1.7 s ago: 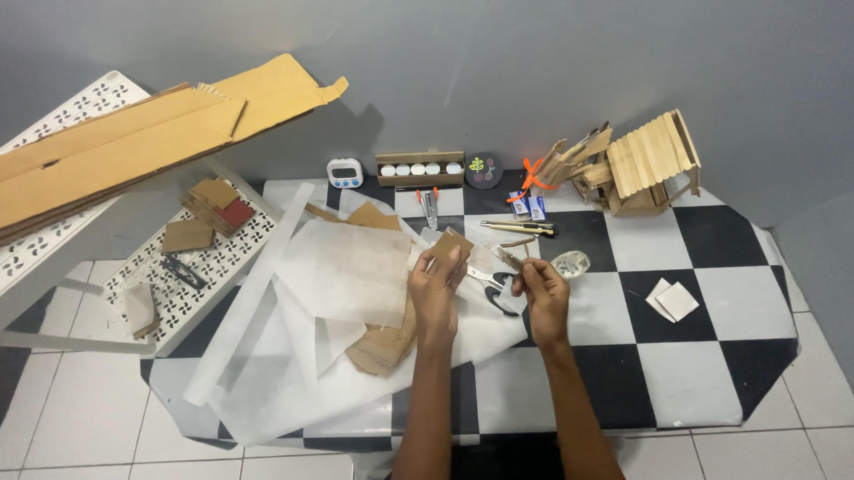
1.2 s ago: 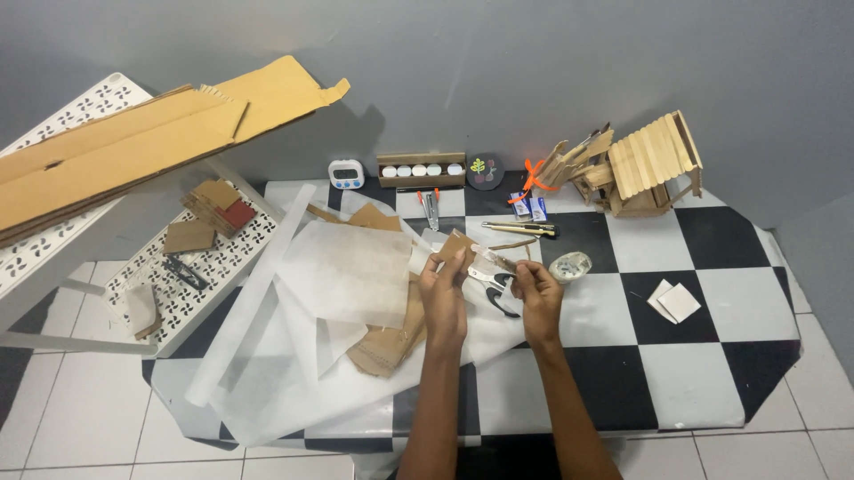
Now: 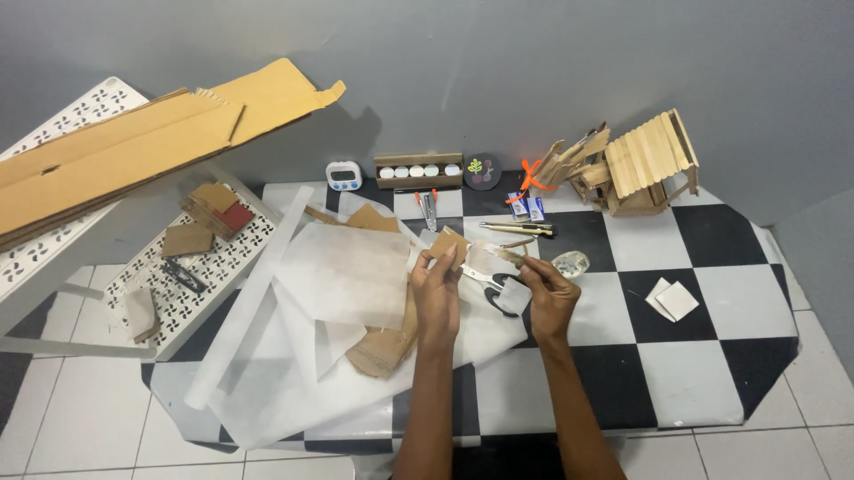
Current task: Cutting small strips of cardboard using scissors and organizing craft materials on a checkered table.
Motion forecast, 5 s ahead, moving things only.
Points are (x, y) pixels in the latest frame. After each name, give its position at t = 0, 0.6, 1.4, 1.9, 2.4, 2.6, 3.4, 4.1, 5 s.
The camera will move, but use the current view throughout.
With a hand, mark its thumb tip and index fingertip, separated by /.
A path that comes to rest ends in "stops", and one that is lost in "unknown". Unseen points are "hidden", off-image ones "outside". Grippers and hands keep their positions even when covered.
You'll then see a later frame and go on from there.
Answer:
small brown cardboard square: (448, 247) (445, 250) (458, 250) (459, 247) (452, 247) (459, 250) (474, 256) (537, 272) (535, 266)
glue spreader stick: (512, 259) (515, 253) (509, 260) (504, 257) (515, 259) (506, 256) (590, 264) (569, 269) (571, 267)
left hand: (456, 243)/(444, 249) (451, 247)/(440, 250) (459, 251)/(448, 256) (463, 247)/(449, 251) (459, 249)/(441, 255) (464, 252)/(448, 258) (477, 255)/(465, 260) (538, 271)/(530, 275) (537, 265)/(527, 270)
right hand: (522, 267)/(526, 257) (527, 264)/(532, 252) (523, 272)/(520, 253) (518, 268)/(510, 253) (532, 269)/(525, 251) (525, 266)/(521, 250) (598, 256)/(591, 270) (578, 261)/(573, 276) (581, 256)/(579, 278)

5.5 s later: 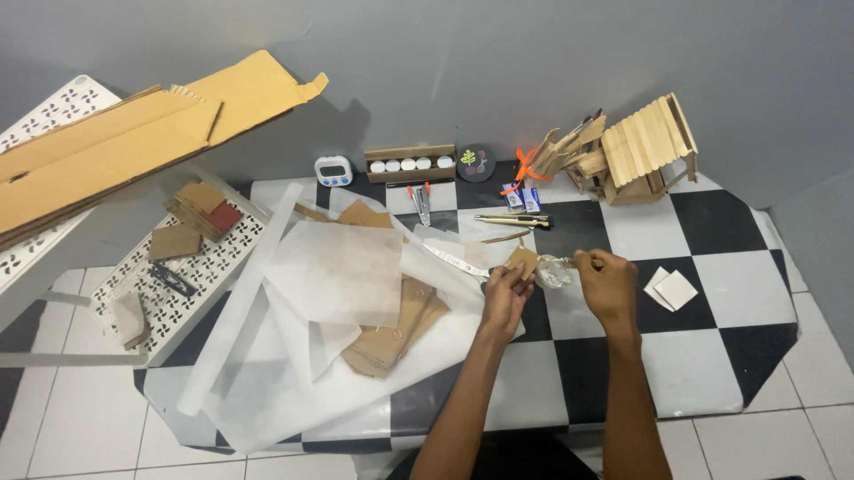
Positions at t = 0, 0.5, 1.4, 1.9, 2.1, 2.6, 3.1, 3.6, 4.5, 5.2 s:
small brown cardboard square: (522, 263) (526, 258) (526, 251) (525, 250) (522, 248) (522, 249) (516, 245) (488, 245) stops
glue spreader stick: (571, 263) (562, 268) (570, 268) (568, 270) (573, 267) (564, 269) (575, 264) (525, 272) stops
left hand: (522, 262)/(516, 267) (526, 258)/(521, 260) (525, 251)/(521, 254) (521, 249)/(517, 250) (519, 247)/(516, 250) (519, 248)/(517, 252) (511, 245)/(508, 252) (490, 255)/(488, 255) (488, 258)/(488, 262) (486, 257)/(485, 262)
right hand: (582, 250)/(573, 269) (565, 262)/(557, 274) (580, 262)/(572, 279) (581, 263)/(574, 280) (589, 261)/(579, 279) (574, 264)/(564, 275) (601, 269)/(596, 280) (544, 283)/(543, 270) (544, 280)/(542, 269) (544, 276)/(531, 282)

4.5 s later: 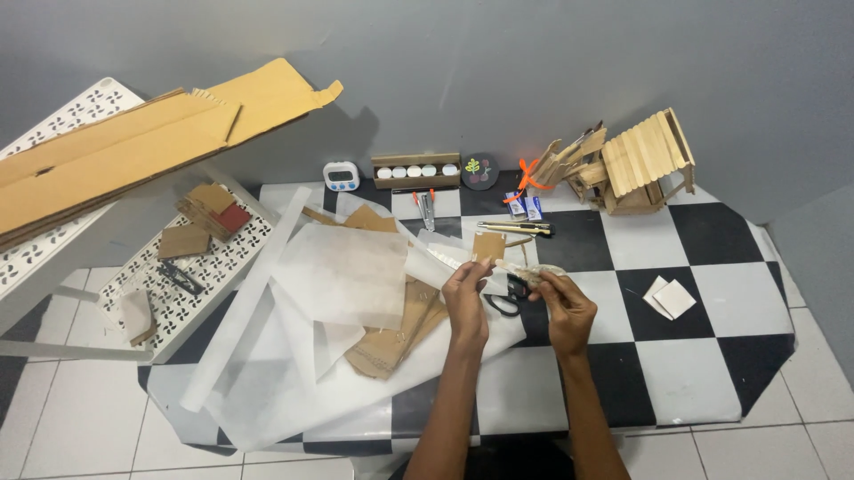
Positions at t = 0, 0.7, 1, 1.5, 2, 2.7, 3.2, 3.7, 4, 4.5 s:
small brown cardboard square: (488, 248) (487, 246) (480, 245) (481, 245) (481, 247) (479, 263) (492, 268) (498, 273) stops
left hand: (489, 260)/(490, 263) (487, 258)/(487, 263) (480, 256)/(480, 261) (483, 258)/(483, 261) (481, 258)/(480, 261) (492, 266)/(486, 257) (500, 268)/(500, 261) (506, 272)/(507, 264) stops
right hand: (544, 282)/(542, 271) (543, 279)/(531, 284) (550, 281)/(538, 285) (542, 280)/(532, 280) (546, 281)/(536, 284) (547, 273)/(548, 259) (552, 268)/(537, 267) (549, 262)/(536, 257) (552, 261)/(540, 259) (546, 258)/(534, 255)

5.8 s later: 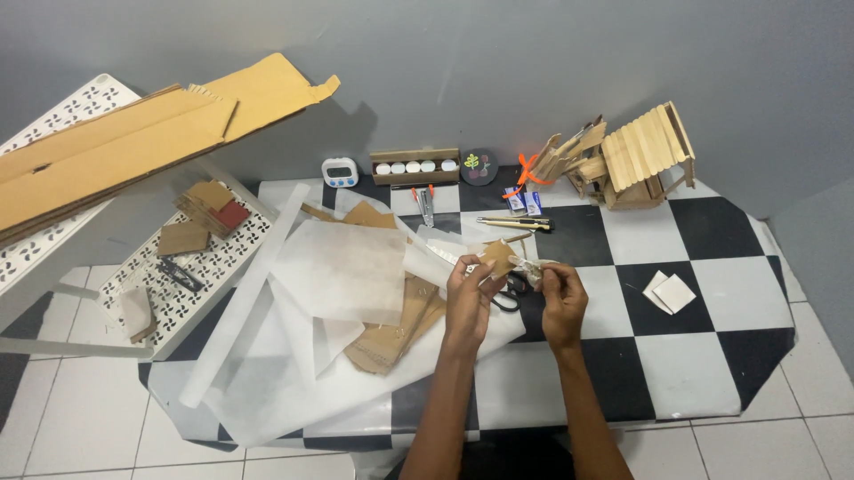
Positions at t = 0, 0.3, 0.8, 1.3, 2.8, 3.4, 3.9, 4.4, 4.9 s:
small brown cardboard square: (498, 257) (483, 253) (463, 253) (464, 255) (462, 246) (489, 246) (492, 251) stops
glue spreader stick: (532, 267) (548, 267) (570, 268) hidden (562, 279) stops
small translucent white paper square: (495, 278) (495, 278) (495, 278) (495, 278) (482, 256) (497, 247) stops
left hand: (493, 260)/(483, 258) (476, 255)/(466, 255) (459, 253)/(447, 254) (457, 257)/(452, 256) (460, 255)/(449, 259) (491, 250)/(473, 240) (485, 255)/(478, 247) (479, 258)/(466, 246) (482, 259)/(478, 244)
right hand: (551, 271)/(543, 267) (562, 270)/(555, 268) (580, 267)/(576, 264) (541, 271)/(545, 269) (490, 259)/(494, 257) (502, 252)/(512, 249) stops

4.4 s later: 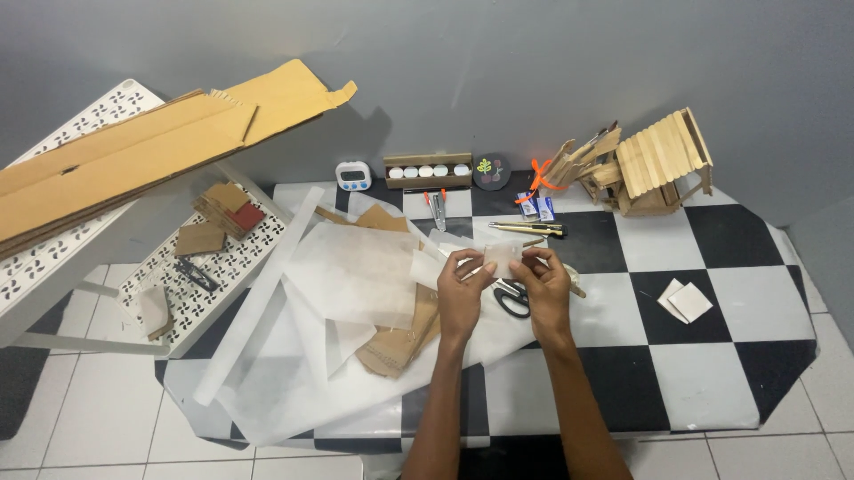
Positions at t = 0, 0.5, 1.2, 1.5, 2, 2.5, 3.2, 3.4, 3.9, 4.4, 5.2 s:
small brown cardboard square: (500, 260) (505, 260) (501, 265) (499, 261) (500, 261) (501, 264) (493, 260) (484, 261) (482, 243) (465, 177) (455, 238)
small translucent white paper square: (502, 259) (506, 259) (503, 265) (501, 259) (501, 259) (502, 264) (495, 255) (499, 259) (502, 243) (482, 175) (472, 235)
left hand: (491, 264)/(478, 252) (494, 265)/(490, 250) (470, 254)/(476, 240) (487, 262)/(475, 243) (484, 262)/(485, 247) (485, 264)/(485, 249) (453, 252)/(453, 248) (476, 265)/(457, 246) (486, 245)/(476, 235) (464, 178)/(460, 173) (467, 245)/(451, 232)
right hand: (510, 263)/(523, 253) (512, 264)/(524, 252) (511, 254)/(514, 262) (505, 259)/(506, 253) (498, 273)/(505, 250) (506, 264)/(506, 257) (502, 270)/(505, 261) (506, 271)/(498, 263) (501, 264)/(511, 239) (505, 298)/(505, 273) (479, 334)/(485, 294)

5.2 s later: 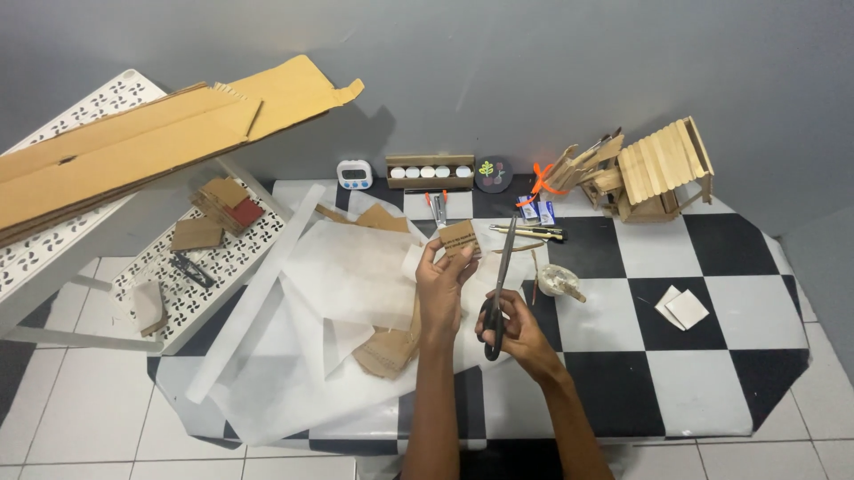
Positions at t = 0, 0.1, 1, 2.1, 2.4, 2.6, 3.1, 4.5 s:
small brown cardboard square: (459, 240) (463, 240) (481, 246) (502, 233) (493, 247) (491, 250) (477, 259) (480, 257)
small translucent white paper square: (476, 237) (481, 239) (498, 245) hidden hidden hidden hidden hidden
black-handled scissors: (499, 289) (499, 293) (506, 291) (519, 273) (512, 283) (512, 285) (510, 282) (500, 295)
left hand: (471, 247)/(455, 234) (476, 249)/(459, 237) (494, 254)/(481, 242) (512, 243)/(500, 227) (503, 258)/(491, 243) (503, 259)/(491, 243) (488, 257)/(479, 255) (496, 253)/(485, 255)
right hand: (480, 337)/(486, 297) (490, 335)/(488, 299) (490, 324)/(496, 296) (498, 289)/(505, 278) (493, 305)/(501, 291) (495, 307)/(502, 294) (495, 301)/(500, 288) (483, 319)/(487, 299)

